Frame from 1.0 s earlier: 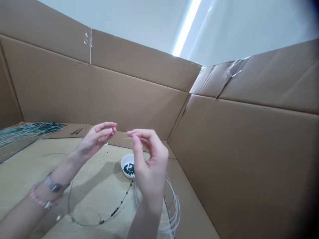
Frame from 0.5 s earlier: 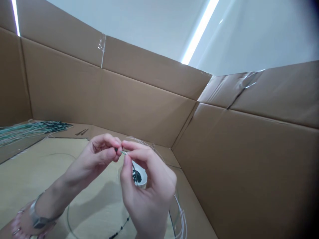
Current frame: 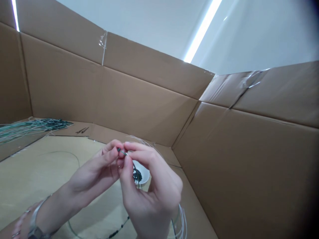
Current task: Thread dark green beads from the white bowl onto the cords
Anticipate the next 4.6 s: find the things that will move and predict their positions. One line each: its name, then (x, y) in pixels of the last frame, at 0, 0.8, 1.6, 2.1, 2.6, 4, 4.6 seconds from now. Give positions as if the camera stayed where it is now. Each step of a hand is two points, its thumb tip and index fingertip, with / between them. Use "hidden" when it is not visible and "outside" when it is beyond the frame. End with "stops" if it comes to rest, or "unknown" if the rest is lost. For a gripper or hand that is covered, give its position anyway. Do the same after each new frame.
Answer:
pale cord strung with dark green beads: (113, 235) (111, 235) (113, 234) (111, 234) (103, 234) (117, 228) outside
dark green bead: (119, 150) (119, 153) (120, 154) (120, 159) (117, 153) (121, 154) (121, 149)
left hand: (122, 149)/(120, 151) (122, 153)/(120, 152) (124, 153)/(123, 152) (119, 158)/(123, 158) (118, 152)/(116, 153) (122, 153)/(120, 152) (114, 145)/(115, 149)
right hand: (131, 156)/(125, 162) (131, 160)/(125, 167) (131, 159)/(124, 164) (127, 162)/(120, 168) (128, 156)/(119, 160) (130, 157)/(121, 162) (127, 153)/(124, 155)

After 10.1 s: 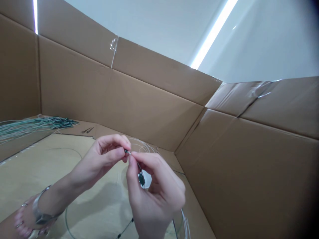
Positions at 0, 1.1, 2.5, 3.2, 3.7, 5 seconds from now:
pale cord strung with dark green beads: (119, 235) (117, 232) outside outside (92, 236) (89, 238)
left hand: (128, 149)/(128, 150) (129, 152)/(128, 154) (119, 141)/(119, 145) (123, 139)/(122, 139) (113, 152)/(111, 150) (128, 154)/(124, 150)
right hand: (133, 158)/(128, 161) (133, 159)/(129, 163) (126, 165)/(124, 165) (134, 139)/(131, 141) (139, 139)/(136, 141) (131, 159)/(127, 162)

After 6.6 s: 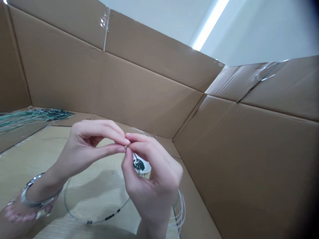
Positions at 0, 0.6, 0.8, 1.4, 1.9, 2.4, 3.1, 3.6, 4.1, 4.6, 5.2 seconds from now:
pale cord strung with dark green beads: (90, 222) (87, 221) (85, 220) (84, 222) (85, 221) (83, 222) (84, 209) (66, 217) (67, 219) (79, 213) (78, 213)
white bowl of beads: (141, 164) (141, 164) (141, 164) (141, 164) (141, 164) (141, 164) (137, 160) (128, 150) (120, 149) stops
dark green bead: (126, 147) (123, 143) (122, 143) (123, 140) (123, 139) hidden hidden hidden hidden hidden hidden
left hand: (127, 146)/(132, 144) (118, 144)/(122, 145) (119, 143)/(124, 145) (114, 140)/(119, 142) (114, 139)/(117, 143) (118, 142)/(119, 146) (88, 107)/(87, 111) (83, 105)/(84, 108) (101, 113)/(101, 116) (74, 208)/(87, 183) (72, 210)/(70, 214)
right hand: (130, 147)/(125, 154) (129, 145)/(124, 150) (129, 144)/(121, 147) (125, 143)/(123, 148) (127, 141)/(122, 145) (122, 143)/(121, 144) (133, 167)/(137, 163) (119, 157)/(123, 156) (116, 131)/(113, 128) (155, 145)/(144, 144) (77, 222)/(81, 207)

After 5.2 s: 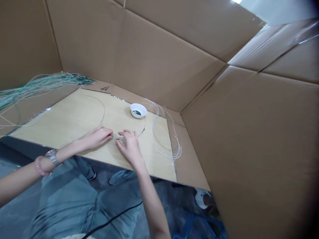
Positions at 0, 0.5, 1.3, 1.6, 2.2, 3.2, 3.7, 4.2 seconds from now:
pale cord strung with dark green beads: (116, 139) (110, 137) (113, 140) (114, 141) (112, 141) (109, 140) stops
left hand: (112, 137)/(110, 140) (99, 133)/(98, 136) unknown
right hand: (117, 141)/(117, 135) (118, 141)/(117, 141) (113, 142)/(113, 143) (114, 143)/(115, 143) (133, 139)/(133, 136) (112, 141)/(113, 141) (106, 142)/(108, 137) (111, 142)/(111, 141)

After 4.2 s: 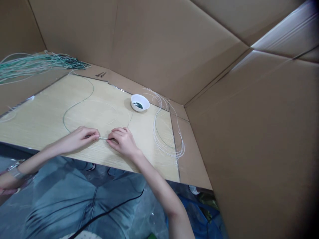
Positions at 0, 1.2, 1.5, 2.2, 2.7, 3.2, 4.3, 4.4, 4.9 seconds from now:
pale cord strung with dark green beads: (104, 139) (111, 134) (112, 133) (110, 134) (110, 136) (110, 136) (114, 134) (114, 135) (112, 132)
left hand: (100, 136)/(94, 142) (108, 135)/(106, 138) (110, 134)/(106, 139) (106, 135)/(100, 141) (107, 135)/(101, 142) (107, 136)/(99, 143) (114, 136)/(112, 146) (115, 136)/(112, 146) (112, 134)/(109, 143)
right hand: (108, 141)/(109, 139) (123, 130)/(121, 131) (109, 137)/(109, 131) (121, 127)/(119, 129) (110, 139)/(110, 134) (110, 137)/(111, 135) (122, 125)/(120, 121) (121, 126)/(118, 123) (124, 125)/(117, 125)

